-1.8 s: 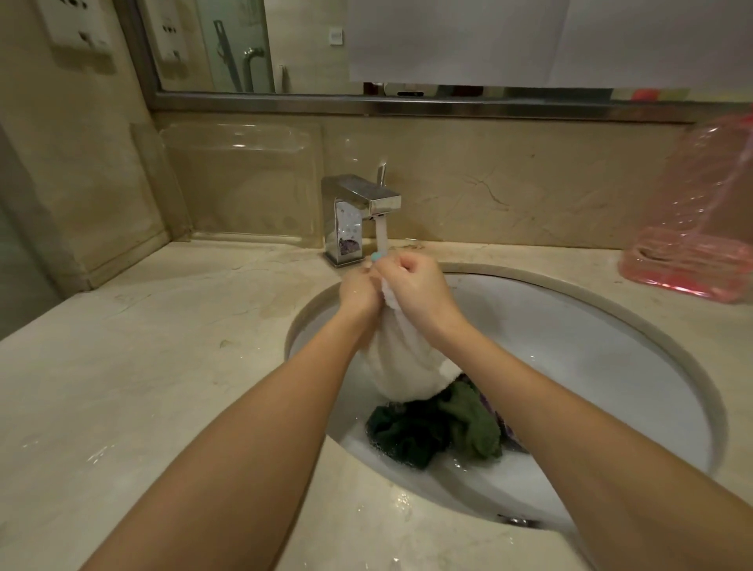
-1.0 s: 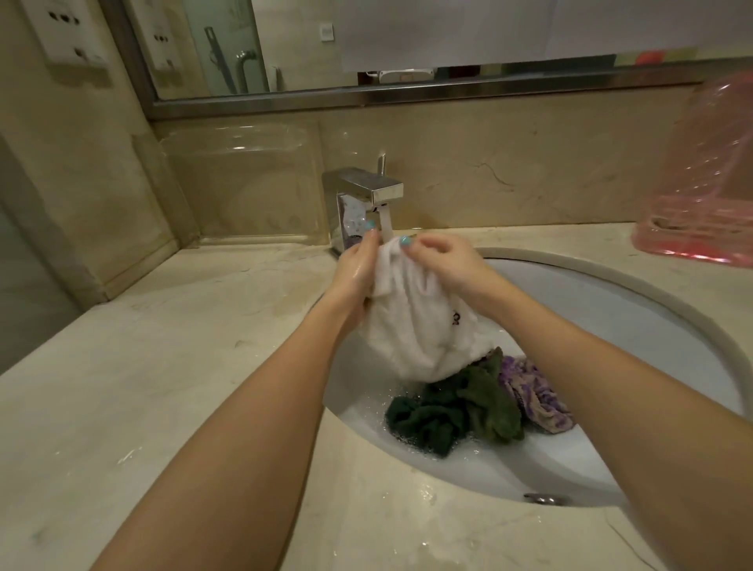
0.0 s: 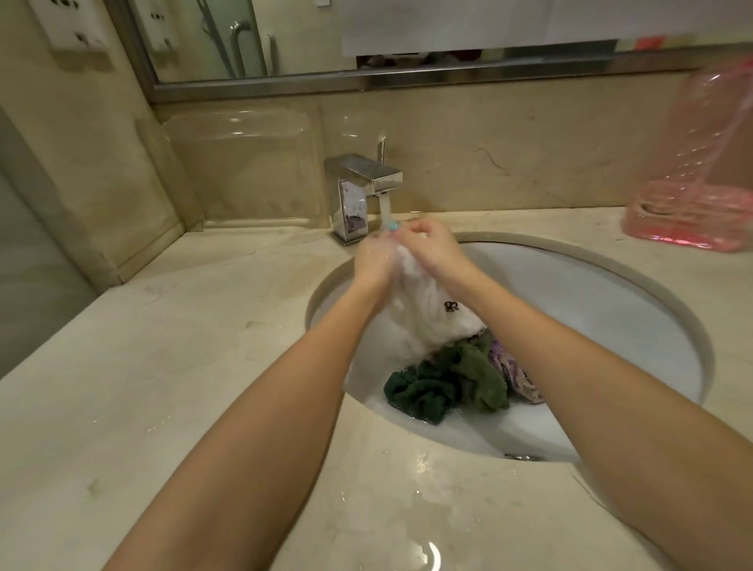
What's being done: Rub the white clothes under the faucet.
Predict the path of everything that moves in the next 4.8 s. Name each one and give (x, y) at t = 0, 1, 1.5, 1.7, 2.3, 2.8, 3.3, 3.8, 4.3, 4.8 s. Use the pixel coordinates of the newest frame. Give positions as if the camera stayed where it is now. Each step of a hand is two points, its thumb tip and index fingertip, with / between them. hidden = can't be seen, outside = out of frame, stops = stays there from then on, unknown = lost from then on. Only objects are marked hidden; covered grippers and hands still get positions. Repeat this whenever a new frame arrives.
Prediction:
white cloth with dark logo and label: (421, 300) (417, 293) (422, 258) (426, 235) (401, 302) (401, 301) (399, 298) (423, 294) (418, 284) (416, 297)
left hand: (399, 233)/(403, 236) (390, 218)/(392, 233) (413, 260)/(407, 242) (431, 274)/(428, 264) (373, 227)/(392, 242) (377, 221)/(401, 244) (371, 216)/(390, 251) (409, 242)/(415, 258) (425, 218)/(435, 221) (367, 222)/(367, 220)
right hand: (392, 229)/(393, 237) (388, 244)/(392, 277) (453, 184)/(428, 201) (477, 165)/(440, 177) (378, 228)/(379, 258) (400, 230)/(397, 252) (404, 231)/(401, 251) (432, 214)/(441, 241) (420, 205)/(422, 218) (426, 264)/(442, 276)

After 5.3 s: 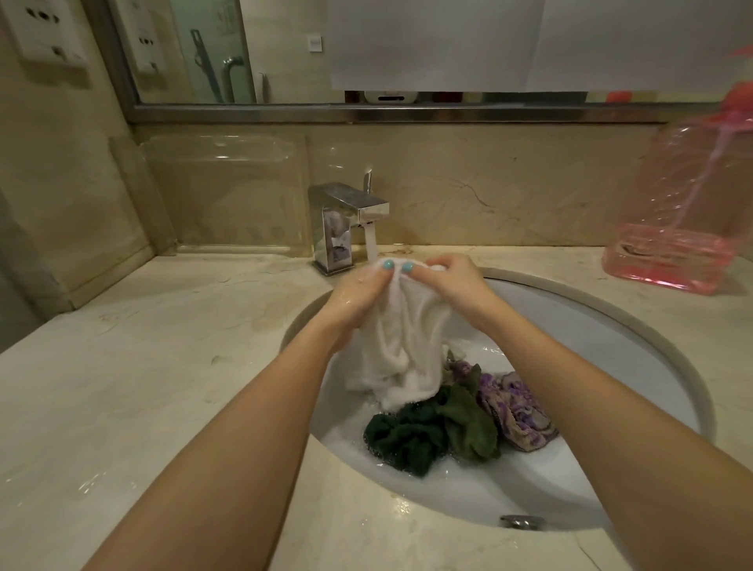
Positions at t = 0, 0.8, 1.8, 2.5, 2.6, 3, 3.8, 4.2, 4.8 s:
white cloth with dark logo and label: (400, 332) (411, 348) (394, 331) (390, 354) (389, 345) (392, 342) (404, 330) (398, 337) (390, 342)
left hand: (392, 257)/(401, 268) (416, 257)/(417, 283) (382, 261)/(387, 267) (353, 258)/(366, 260) (345, 247)/(357, 263) (364, 250)/(380, 265) (391, 239)/(389, 274) (373, 258)/(375, 269) (367, 252)/(384, 262)
right hand: (401, 263)/(415, 269) (413, 252)/(400, 269) (403, 263)/(404, 245) (360, 267)/(363, 299) (365, 268)/(376, 294) (380, 257)/(386, 283) (426, 253)/(416, 261) (404, 270)/(405, 288) (359, 265)/(366, 287)

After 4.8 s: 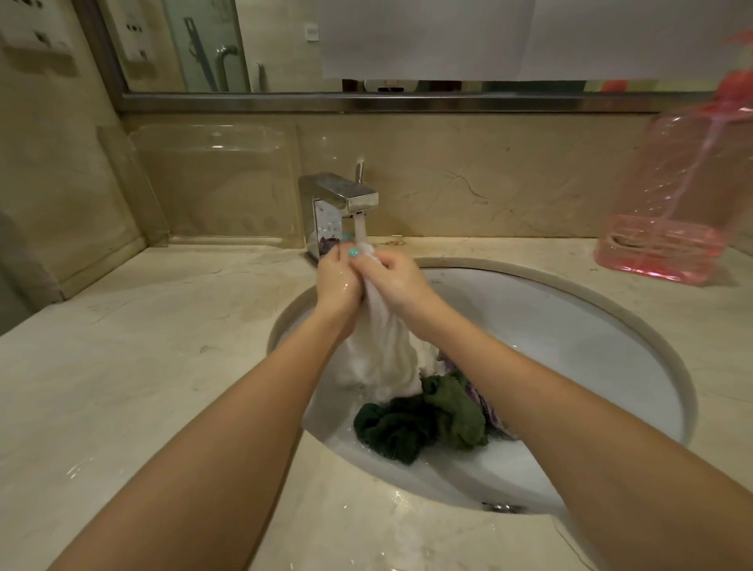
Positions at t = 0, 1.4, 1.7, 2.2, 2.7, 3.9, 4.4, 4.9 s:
white cloth with dark logo and label: (380, 332) (388, 328) (401, 296) (399, 283) (386, 285) (395, 306) (423, 283) (382, 302)
left hand: (357, 243)/(374, 253) (377, 230)/(375, 234) (427, 255)/(421, 274) (390, 230)/(385, 234) (364, 246)/(339, 238) (399, 251)/(396, 255) (424, 308)/(408, 312) (342, 246)/(339, 252)
right hand: (348, 256)/(355, 277) (373, 259)/(371, 265) (413, 196)/(412, 203) (425, 262)/(411, 277) (386, 254)/(376, 261) (402, 237)/(405, 263) (436, 229)/(438, 232) (371, 257)/(370, 260)

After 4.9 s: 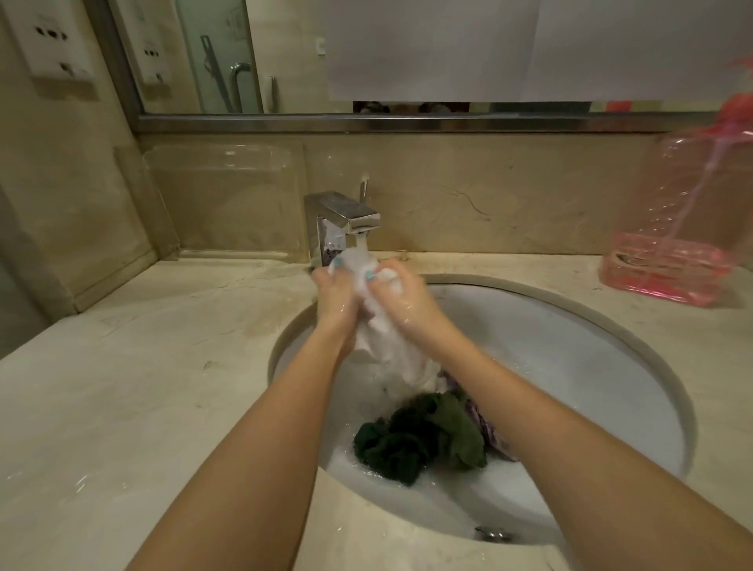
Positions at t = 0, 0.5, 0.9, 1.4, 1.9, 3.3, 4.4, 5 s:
white cloth with dark logo and label: (382, 320) (398, 315) (406, 329) (409, 329) (377, 311) (391, 339) (391, 318) (415, 306)
left hand: (344, 264)/(342, 269) (383, 269)/(378, 280) (391, 275)/(404, 283) (399, 269)/(401, 288) (329, 261)/(345, 270) (348, 278)/(345, 281) (413, 190)/(410, 198) (434, 304)/(421, 287)
right hand: (372, 276)/(370, 279) (405, 249)/(400, 267) (412, 275)/(412, 288) (428, 262)/(421, 277) (405, 261)/(403, 259) (410, 315)/(413, 302) (385, 240)/(397, 236) (479, 193)/(483, 184)

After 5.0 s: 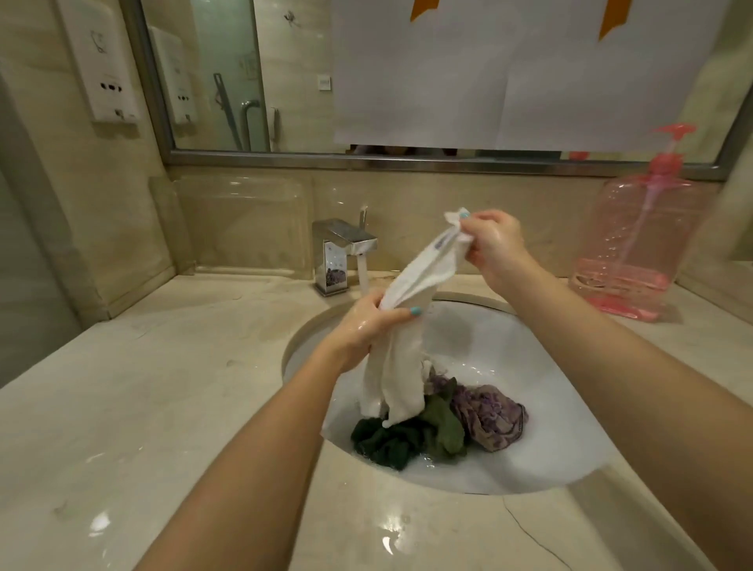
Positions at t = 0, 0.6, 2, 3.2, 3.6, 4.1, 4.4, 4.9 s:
white cloth with dark logo and label: (406, 316) (373, 329) (376, 322) (376, 319) (374, 322) (373, 321) (335, 287) (244, 311)
left hand: (422, 313)/(412, 300) (370, 266)/(354, 264) (365, 276)/(372, 296) (361, 269)/(374, 295) (365, 287)/(368, 302) (348, 304)/(352, 294) (264, 230)/(262, 227) (237, 283)/(235, 271)
right hand: (458, 224)/(462, 217) (360, 340)/(352, 315) (386, 291)/(377, 301) (385, 281)/(378, 297) (375, 284)/(373, 297) (411, 270)/(408, 287) (342, 208)/(334, 224) (284, 272)/(280, 284)

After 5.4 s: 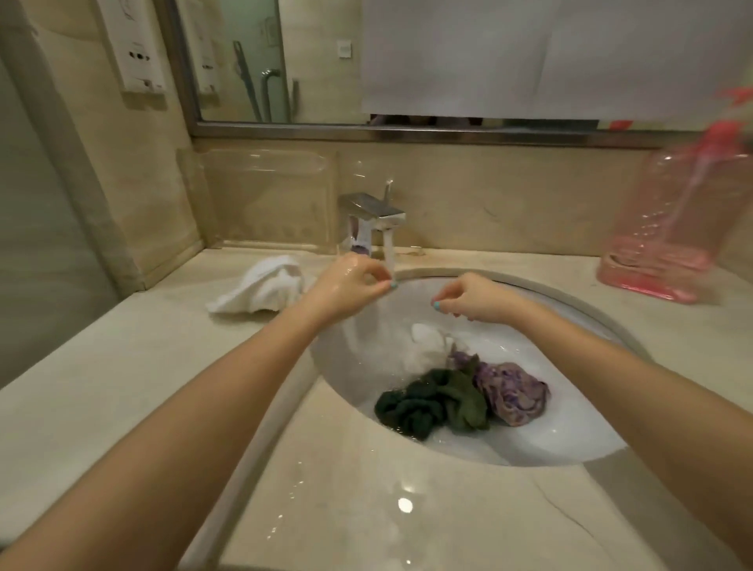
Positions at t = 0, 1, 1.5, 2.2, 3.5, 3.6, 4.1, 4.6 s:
off-white cloth with flower emblem: (426, 350) (412, 302) (394, 314) (395, 327) (391, 315) (388, 312) (393, 307) (421, 316)
left hand: (396, 281)/(392, 280) (395, 247)/(399, 258) (372, 260)/(377, 268) (372, 266)/(381, 274) (391, 255)/(377, 264) (393, 260)/(375, 266) (394, 267)/(388, 264) (425, 288)/(421, 298)
right hand: (434, 302)/(433, 306) (422, 250)/(425, 256) (403, 290)/(404, 297) (395, 267)/(383, 277) (406, 288)/(403, 297) (412, 282)/(410, 290) (417, 292)/(416, 294) (429, 248)/(420, 257)

